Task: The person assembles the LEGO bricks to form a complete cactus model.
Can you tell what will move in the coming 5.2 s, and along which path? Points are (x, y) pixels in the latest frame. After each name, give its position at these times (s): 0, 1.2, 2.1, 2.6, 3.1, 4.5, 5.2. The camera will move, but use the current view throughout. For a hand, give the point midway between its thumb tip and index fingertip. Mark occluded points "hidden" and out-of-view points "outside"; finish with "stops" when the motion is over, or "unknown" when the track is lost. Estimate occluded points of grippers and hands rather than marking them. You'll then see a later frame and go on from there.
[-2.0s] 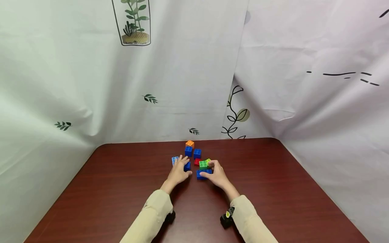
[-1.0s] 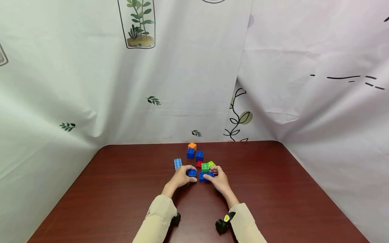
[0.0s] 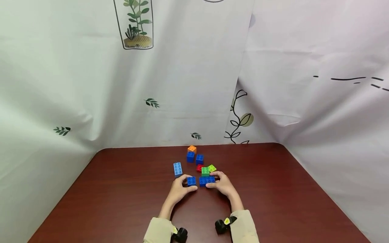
long dark blue brick: (207, 182) (207, 172) (200, 175) (200, 176) (197, 178) stops
right hand: (205, 182) (206, 173) (196, 173) (196, 174) (193, 177) (194, 177) (197, 175)

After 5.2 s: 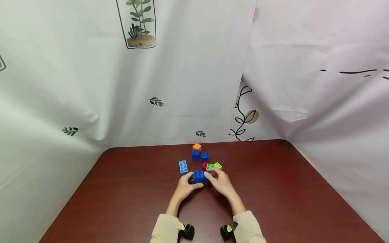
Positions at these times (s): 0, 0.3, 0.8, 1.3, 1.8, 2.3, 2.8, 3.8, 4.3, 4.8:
lime green square brick: (218, 166) (218, 166) (218, 166) (218, 166) (218, 166) (217, 167) (217, 166) (223, 167) (220, 162) (212, 161)
right hand: (202, 173) (209, 167) (205, 163) (205, 166) (214, 163) (213, 166) (214, 168) (220, 168) (217, 162) (208, 161)

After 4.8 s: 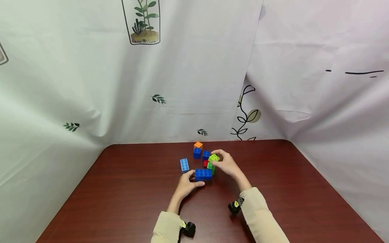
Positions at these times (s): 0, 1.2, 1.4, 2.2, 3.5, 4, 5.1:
lime green square brick: (214, 159) (201, 167) (200, 168) (199, 170) stops
right hand: (209, 159) (196, 169) (196, 169) (194, 172) stops

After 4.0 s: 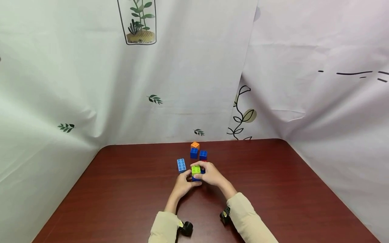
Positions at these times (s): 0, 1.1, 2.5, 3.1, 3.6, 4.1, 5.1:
right hand: (189, 173) (189, 173) (190, 173) (189, 173) (199, 161) (206, 159) (197, 162)

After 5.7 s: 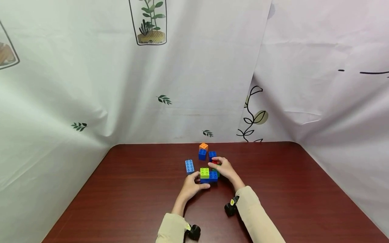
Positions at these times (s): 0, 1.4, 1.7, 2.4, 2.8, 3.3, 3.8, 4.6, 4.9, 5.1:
left hand: (205, 182) (205, 183) (205, 182) (205, 183) (205, 183) (205, 182) (205, 182) (197, 174) (184, 170) (184, 170)
right hand: (208, 163) (216, 162) (215, 162) (216, 162) (216, 160) (211, 162) (202, 173) stops

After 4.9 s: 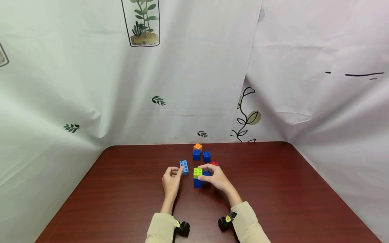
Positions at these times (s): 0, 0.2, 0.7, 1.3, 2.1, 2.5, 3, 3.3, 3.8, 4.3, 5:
long light blue brick: (184, 167) (184, 167) (184, 167) (181, 167) (187, 166) (191, 166) (189, 164) (192, 165) (192, 167) stops
left hand: (178, 170) (179, 171) (181, 170) (178, 171) (181, 168) (185, 167) (181, 164) (184, 165) (186, 167) (187, 166) (189, 166)

